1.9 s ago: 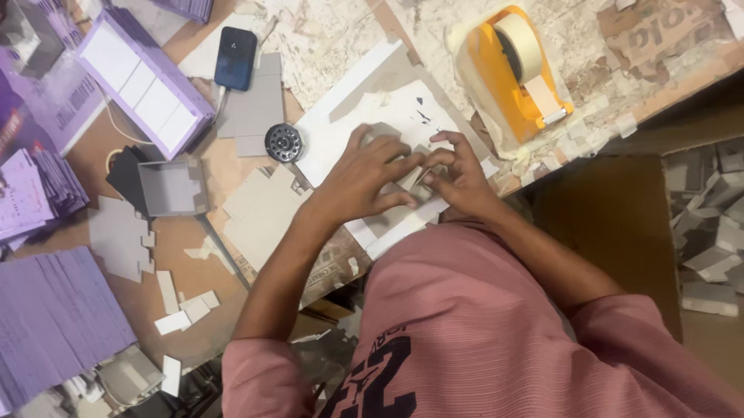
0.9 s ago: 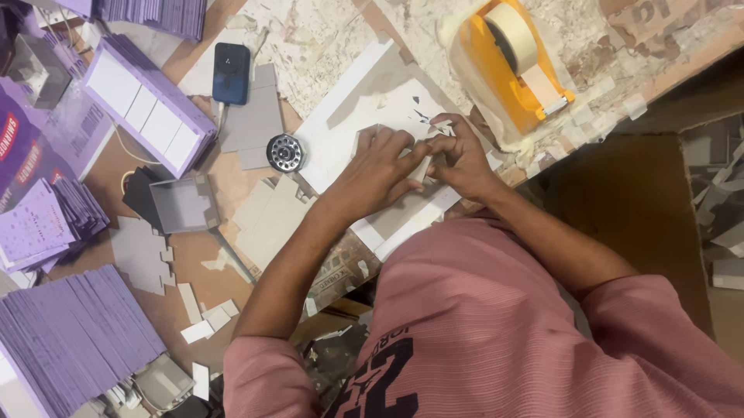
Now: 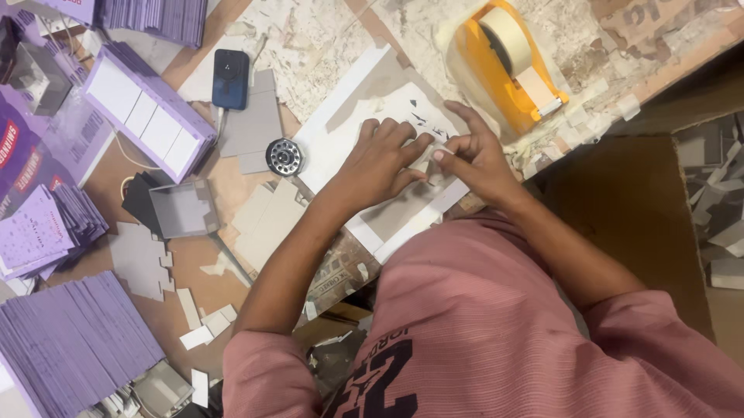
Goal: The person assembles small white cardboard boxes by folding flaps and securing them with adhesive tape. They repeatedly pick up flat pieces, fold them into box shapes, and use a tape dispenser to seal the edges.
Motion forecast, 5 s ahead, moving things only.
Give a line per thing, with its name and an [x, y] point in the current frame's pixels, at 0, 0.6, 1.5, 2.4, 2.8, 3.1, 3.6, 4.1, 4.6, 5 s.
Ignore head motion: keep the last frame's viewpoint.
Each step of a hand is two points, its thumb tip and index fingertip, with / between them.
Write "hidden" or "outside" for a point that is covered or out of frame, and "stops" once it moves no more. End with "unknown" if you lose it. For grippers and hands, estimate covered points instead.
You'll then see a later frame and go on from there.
small grey cardboard box: [407, 163] [410, 159] [403, 155] [383, 182] [396, 184] [400, 183] [403, 164] [410, 166] stops
short strip of masking tape: hidden hidden hidden hidden hidden hidden hidden [526, 84] [529, 84] [618, 99]
left hand: [424, 180]/[430, 138] [423, 181]/[427, 115] [427, 204]/[442, 172] [416, 233]/[389, 217] [417, 233]/[389, 207] [425, 234]/[421, 232] [431, 218]/[423, 204] [415, 188]/[420, 158] stops
right hand: [439, 155]/[448, 106] [420, 150]/[420, 132] [445, 149]/[450, 127] [536, 148]/[528, 129] [630, 230]/[645, 240] [572, 221]/[582, 202] [436, 188]/[430, 160] [445, 179]/[445, 136] [541, 94]/[540, 99] [592, 124]/[603, 116]

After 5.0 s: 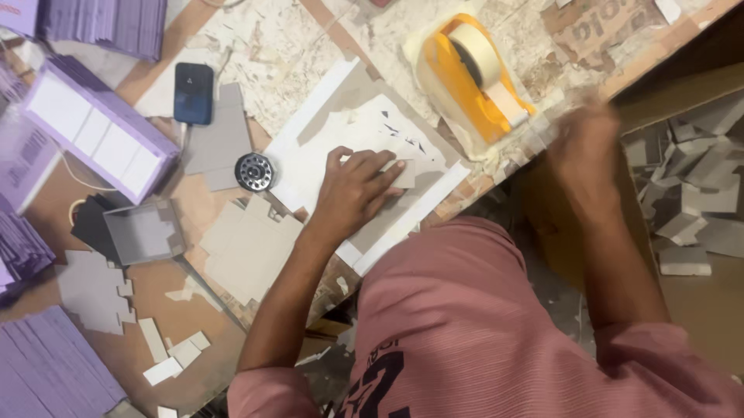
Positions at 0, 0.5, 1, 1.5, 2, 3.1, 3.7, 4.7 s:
short strip of masking tape: [578, 100] [553, 49] [581, 85] [470, 105] [425, 110] [422, 132] [423, 154] [422, 159]
left hand: [399, 193]/[403, 163] [402, 195]/[405, 164] [401, 195]/[405, 163] [405, 193]/[404, 160] [406, 194]/[404, 162] [407, 189]/[399, 151] [392, 161]/[366, 144] [406, 213]/[406, 174]
right hand: [556, 123]/[566, 115] [518, 97]/[551, 54] [557, 121]/[589, 79] [457, 166]/[472, 111] [416, 168]/[427, 111] [422, 158]/[418, 135] [413, 200]/[416, 157] [412, 193]/[415, 160]

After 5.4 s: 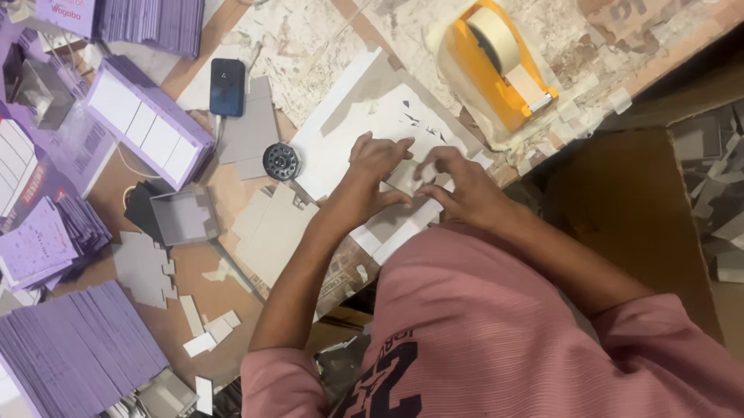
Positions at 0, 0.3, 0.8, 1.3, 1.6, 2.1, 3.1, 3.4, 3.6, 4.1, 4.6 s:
short strip of masking tape: [427, 171] [427, 173] [428, 178] [431, 178] [427, 166] [438, 162] [458, 153] [443, 145] [446, 147] [451, 144] [443, 138]
left hand: [410, 209]/[414, 140] [410, 204]/[414, 140] [409, 202]/[411, 142] [411, 203]/[414, 142] [411, 202]/[414, 143] [412, 200]/[412, 140] [407, 196]/[414, 151] [409, 198]/[414, 155] [410, 199]/[418, 156] stops
right hand: [422, 195]/[428, 162] [441, 205]/[413, 161] [435, 196]/[420, 169] [430, 195]/[428, 166] [432, 177]/[432, 153] [454, 198]/[440, 176] [446, 172]/[452, 143] [424, 172]/[432, 144] [426, 169]/[436, 144] [428, 168]/[440, 146] [444, 158]/[437, 139]

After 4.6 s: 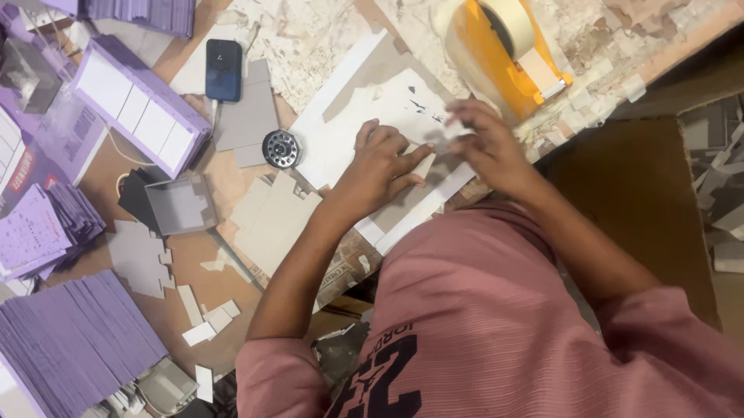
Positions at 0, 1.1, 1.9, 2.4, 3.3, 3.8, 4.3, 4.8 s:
small grey cardboard box: [414, 164] [411, 166] [414, 164] [411, 165] [414, 159] [606, 176] hidden hidden
grey cardboard box blank: [274, 221] [274, 221] [274, 221] [274, 221] [274, 221] [274, 221] [259, 222] [242, 226]
short strip of masking tape: [455, 128] [430, 171] [431, 168] hidden hidden hidden hidden hidden
left hand: [421, 186]/[433, 147] [419, 187]/[430, 147] [420, 186]/[424, 143] [422, 190]/[424, 144] [422, 188]/[423, 142] [347, 177]/[327, 146] [319, 206]/[302, 183] [254, 235]/[227, 212]
right hand: [454, 149]/[448, 128] [435, 169]/[439, 180] [424, 177]/[429, 191] [429, 163]/[430, 155] [441, 169]/[436, 156] [602, 207]/[630, 200] [546, 152]/[553, 134] [416, 188]/[405, 172]

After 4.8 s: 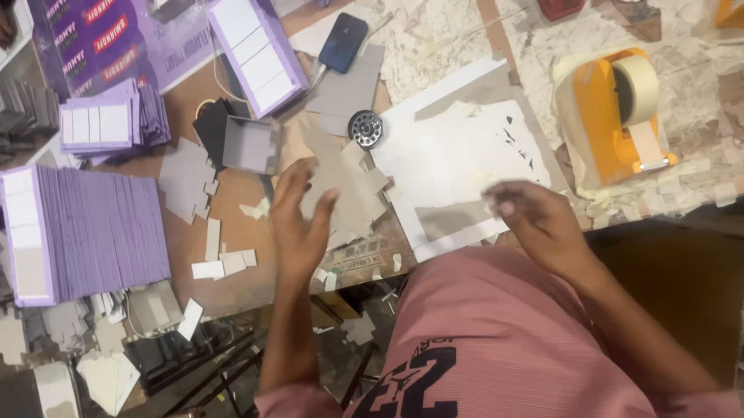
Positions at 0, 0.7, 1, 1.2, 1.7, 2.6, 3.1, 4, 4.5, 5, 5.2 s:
grey cardboard box blank: [337, 180] [471, 171] [475, 166] [479, 162] [480, 163] [490, 164] [490, 167] [487, 168] [494, 164] [487, 167] [488, 167]
left hand: [336, 194]/[320, 164] [431, 179]/[462, 152] [469, 202]/[472, 149] [485, 178]/[492, 140] [476, 184]/[489, 147] [480, 177]/[491, 142] [482, 185]/[494, 151] [484, 187]/[493, 154] [488, 186]/[489, 148] stops
right hand: [500, 208]/[492, 190] [496, 179]/[481, 146] [485, 179]/[477, 147] [479, 173]/[476, 144] [481, 178]/[476, 140] [655, 177]/[649, 185] [671, 164]/[723, 132] [721, 191]/outside [507, 164]/[526, 123] [491, 168]/[507, 124] [491, 170]/[498, 133]

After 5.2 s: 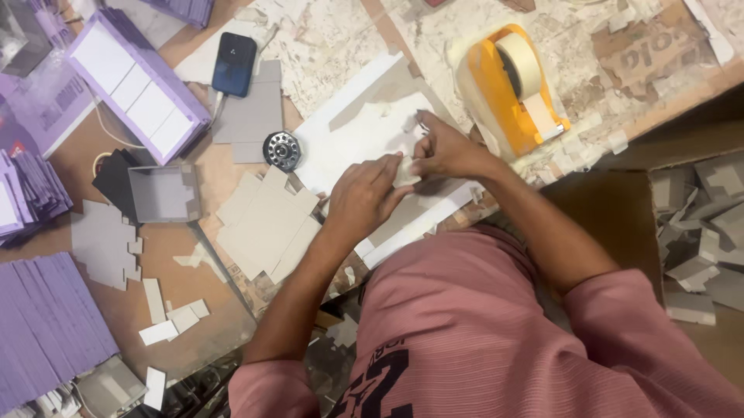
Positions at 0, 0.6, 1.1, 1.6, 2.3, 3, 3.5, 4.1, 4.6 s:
left hand: [411, 190]/[401, 153] [408, 188]/[398, 146] [388, 158]/[359, 144] [419, 201]/[423, 163] [420, 201]/[429, 161] [418, 196]/[427, 158] [418, 197]/[428, 159] [421, 198]/[422, 159] [422, 199]/[425, 178]
right hand: [410, 168]/[409, 130] [414, 162]/[420, 130] [425, 204]/[431, 175] [427, 178]/[431, 151] [423, 183]/[419, 151] [430, 176]/[428, 190] [427, 174]/[429, 189] [430, 174]/[435, 167] [443, 157]/[451, 137]

